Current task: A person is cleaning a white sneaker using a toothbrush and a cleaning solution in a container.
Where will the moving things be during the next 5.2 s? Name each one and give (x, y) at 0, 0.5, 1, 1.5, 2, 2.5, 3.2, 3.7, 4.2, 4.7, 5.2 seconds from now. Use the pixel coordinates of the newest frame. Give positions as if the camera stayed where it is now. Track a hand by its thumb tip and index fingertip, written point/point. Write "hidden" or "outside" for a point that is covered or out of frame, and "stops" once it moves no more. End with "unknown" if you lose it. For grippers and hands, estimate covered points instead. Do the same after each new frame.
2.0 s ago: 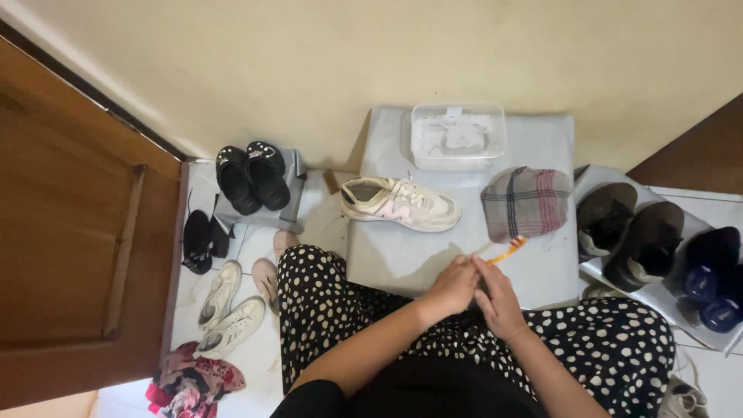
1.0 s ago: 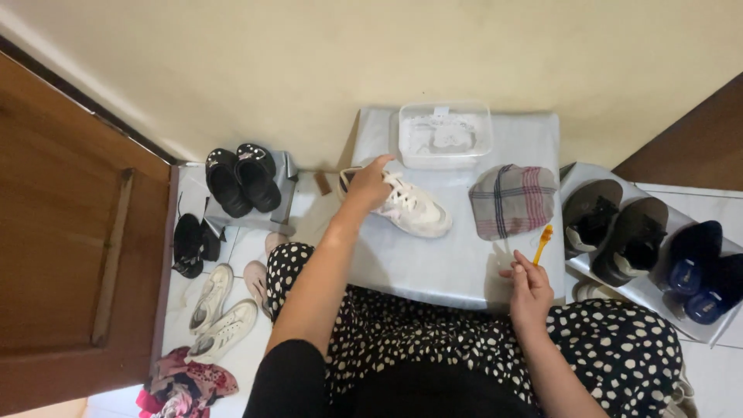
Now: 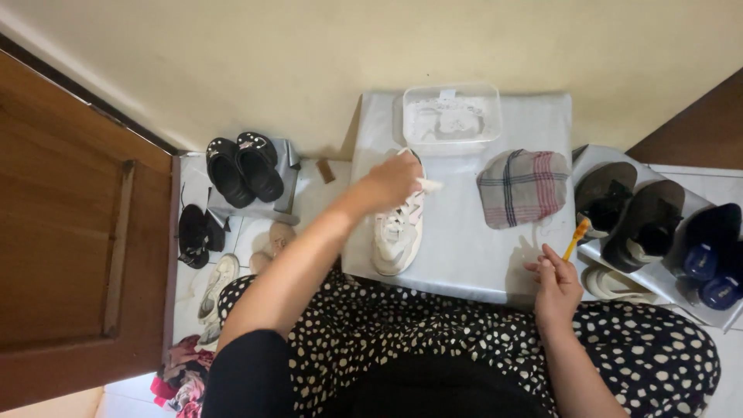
white sneaker with pink logo: (399, 217) (405, 213) (398, 211) (407, 219) (407, 219) (408, 215) (393, 199) (385, 193) stops
orange toothbrush: (574, 243) (557, 233) (475, 197) (493, 137) (480, 138) (489, 147) (496, 149) (422, 220) (421, 204) (392, 251) (395, 228)
left hand: (417, 185)/(418, 180) (263, 131)/(243, 115) (401, 205)/(380, 172) (376, 185)/(368, 174) (384, 180)/(368, 163) (423, 217)/(408, 182) (378, 185)/(391, 154) (307, 240)/(289, 234) (305, 246)/(289, 246) (319, 222)/(323, 216) (347, 233)/(340, 221)
right hand: (547, 262)/(547, 245) (532, 255)/(532, 236) (493, 228)/(492, 190) (511, 142)/(509, 140) (502, 135)/(497, 136) (511, 176)/(503, 157) (512, 183)/(507, 162) (448, 241)/(443, 229) (444, 228)/(436, 211) (423, 259)/(407, 251) (423, 248)/(406, 233)

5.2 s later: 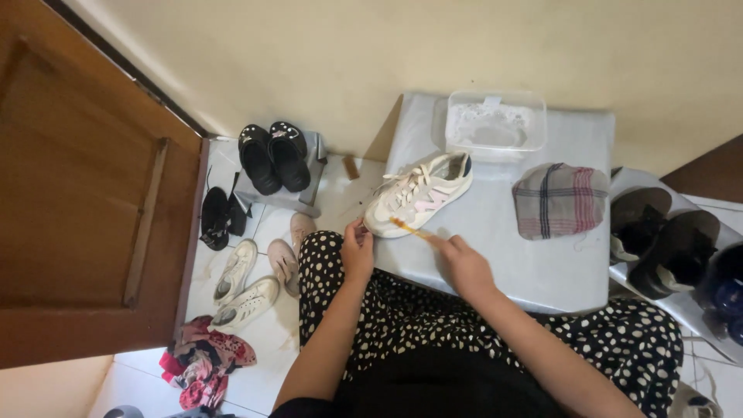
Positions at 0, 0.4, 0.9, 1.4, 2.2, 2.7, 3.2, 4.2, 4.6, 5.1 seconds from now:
orange toothbrush: (418, 232) (411, 239) (446, 215) (428, 230) (452, 206) (448, 199) (466, 203) (469, 204) (452, 208) (455, 209)
right hand: (444, 255)/(428, 239) (442, 262)/(427, 244) (467, 246)/(460, 225) (454, 256)/(442, 238) (469, 235)/(463, 218) (462, 228)/(457, 210) (471, 233)/(471, 213) (471, 236)/(472, 216) (458, 239)/(459, 221) (466, 238)/(463, 221)

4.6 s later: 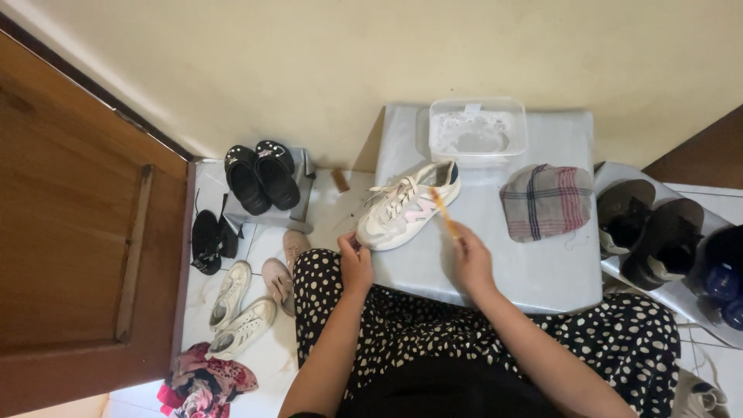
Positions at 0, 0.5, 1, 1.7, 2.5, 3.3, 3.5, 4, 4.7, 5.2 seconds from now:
orange toothbrush: (443, 212) (447, 213) (463, 198) (441, 196) (481, 189) (453, 212) (473, 201) (461, 213) stops
right hand: (451, 243)/(451, 225) (459, 241)/(455, 224) (493, 209)/(478, 200) (472, 205)/(454, 198) (516, 196)/(498, 193) (462, 238)/(461, 224) (478, 229)/(478, 212) (470, 244)/(468, 225) stops

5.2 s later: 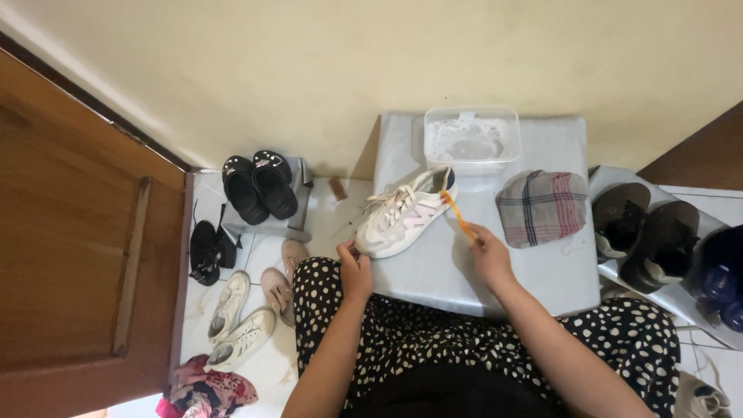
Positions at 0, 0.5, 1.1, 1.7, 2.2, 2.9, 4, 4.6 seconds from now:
orange toothbrush: (459, 216) (470, 209) (461, 213) (430, 220) (437, 214) (442, 213) (414, 246) (418, 230)
right hand: (471, 247)/(466, 227) (480, 239)/(476, 221) (474, 241)/(470, 225) (442, 249)/(439, 231) (446, 244)/(445, 226) (457, 240)/(448, 222) (436, 268)/(430, 260) (436, 254)/(426, 243)

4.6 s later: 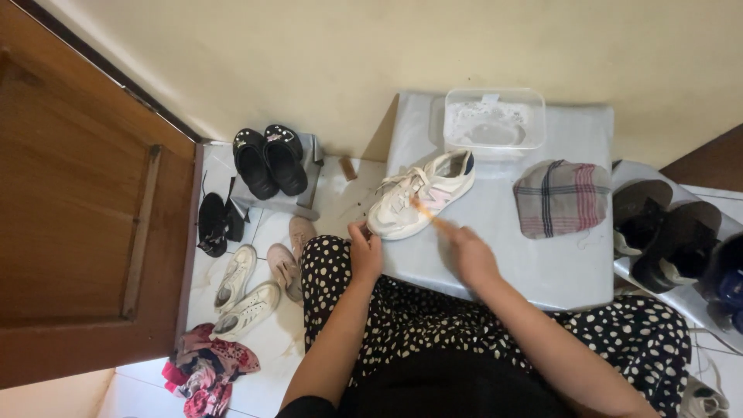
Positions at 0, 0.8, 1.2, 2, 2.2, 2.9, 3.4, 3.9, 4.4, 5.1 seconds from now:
orange toothbrush: (431, 216) (415, 227) (414, 207) (428, 226) (434, 220) (432, 221) (362, 222) (377, 231) (377, 241) (397, 257)
left hand: (373, 239)/(367, 225) (374, 239)/(367, 225) (373, 240)/(367, 226) (373, 237)/(367, 225) (373, 237)/(366, 224) (449, 247)/(450, 259) (355, 247)/(355, 238) (365, 245)/(375, 236) (363, 255)/(350, 274) (383, 269)/(363, 280)
right hand: (448, 242)/(438, 230) (444, 245)/(428, 233) (432, 230)/(420, 216) (453, 253)/(442, 245) (459, 244)/(447, 234) (452, 267)/(451, 229) (572, 279)/(594, 251) (567, 270)/(596, 247) stops

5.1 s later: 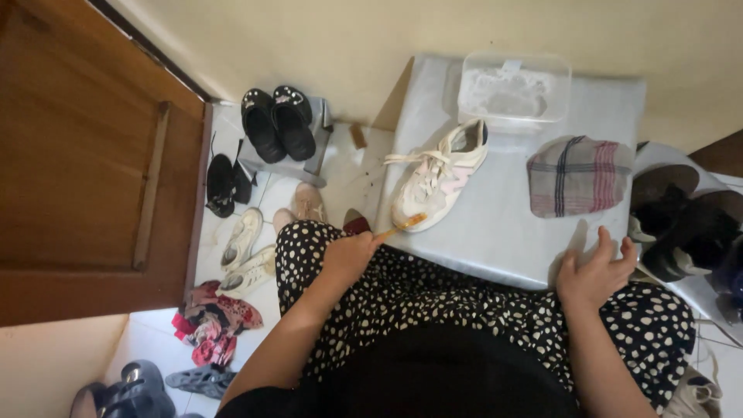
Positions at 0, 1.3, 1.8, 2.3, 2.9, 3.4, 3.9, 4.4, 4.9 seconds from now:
orange toothbrush: (398, 229) (392, 224) (389, 208) (365, 206) (382, 205) (366, 193) (373, 209) (385, 195) (388, 200)
left hand: (383, 240)/(362, 250) (373, 239)/(360, 250) (375, 230)/(371, 242) (356, 226)/(355, 244) (373, 223)/(367, 241) (353, 211)/(347, 225) (360, 220)/(349, 239) (370, 218)/(375, 227) (376, 221)/(381, 218)
right hand: (573, 255)/(604, 230) (616, 252)/(663, 235) (596, 246)/(640, 227) (598, 247)/(638, 224) (598, 246)/(636, 225) (598, 248)/(634, 224) stops

